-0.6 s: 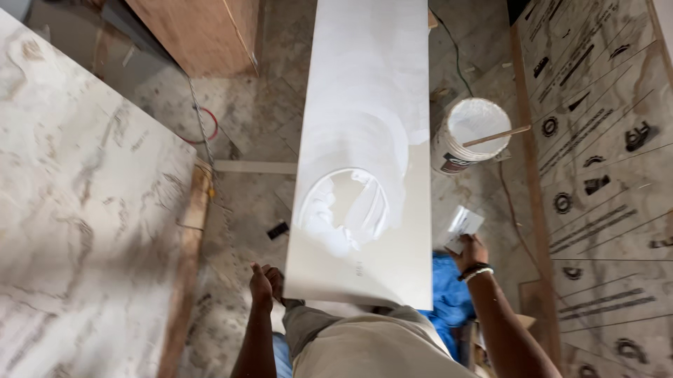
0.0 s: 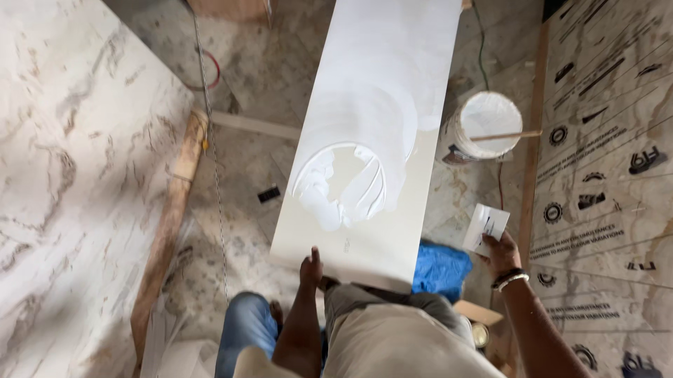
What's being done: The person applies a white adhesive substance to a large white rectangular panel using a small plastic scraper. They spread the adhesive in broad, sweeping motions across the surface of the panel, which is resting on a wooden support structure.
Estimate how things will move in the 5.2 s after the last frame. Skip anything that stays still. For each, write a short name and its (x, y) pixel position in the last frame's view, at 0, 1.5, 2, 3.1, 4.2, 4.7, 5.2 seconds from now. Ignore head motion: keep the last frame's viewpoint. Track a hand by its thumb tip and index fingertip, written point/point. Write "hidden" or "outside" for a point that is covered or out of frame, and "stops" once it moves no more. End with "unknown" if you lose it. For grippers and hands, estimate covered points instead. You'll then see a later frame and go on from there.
small plastic scraper: (486, 229) hidden (370, 210) hidden (422, 119) (419, 171) hidden
left hand: (318, 240)/(321, 265) (324, 286)/(326, 289) (326, 293)/(337, 288) (352, 289)/(353, 298) (400, 305)/(407, 307) (413, 235)/(418, 225) (413, 227)/(419, 218)
right hand: (484, 234)/(484, 226) (354, 130)/(355, 125) (378, 207)/(368, 208) (368, 139)/(360, 135) (421, 129)/(415, 124) (430, 167)/(418, 168) (418, 107)/(415, 105)

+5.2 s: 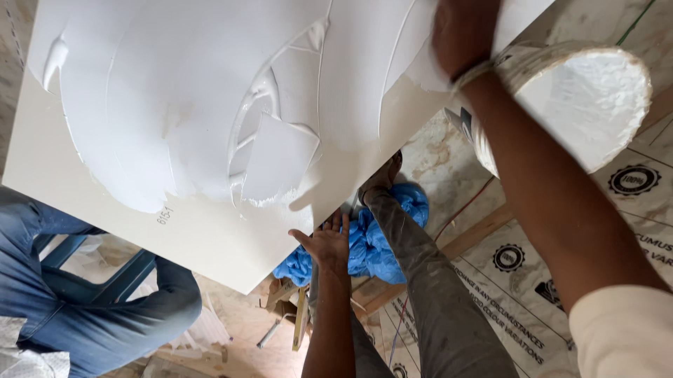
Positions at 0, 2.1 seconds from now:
left hand: (288, 234)/(321, 209) (312, 236)/(282, 211)
right hand: (443, 22)/(438, 12) (391, 77)/(388, 69)

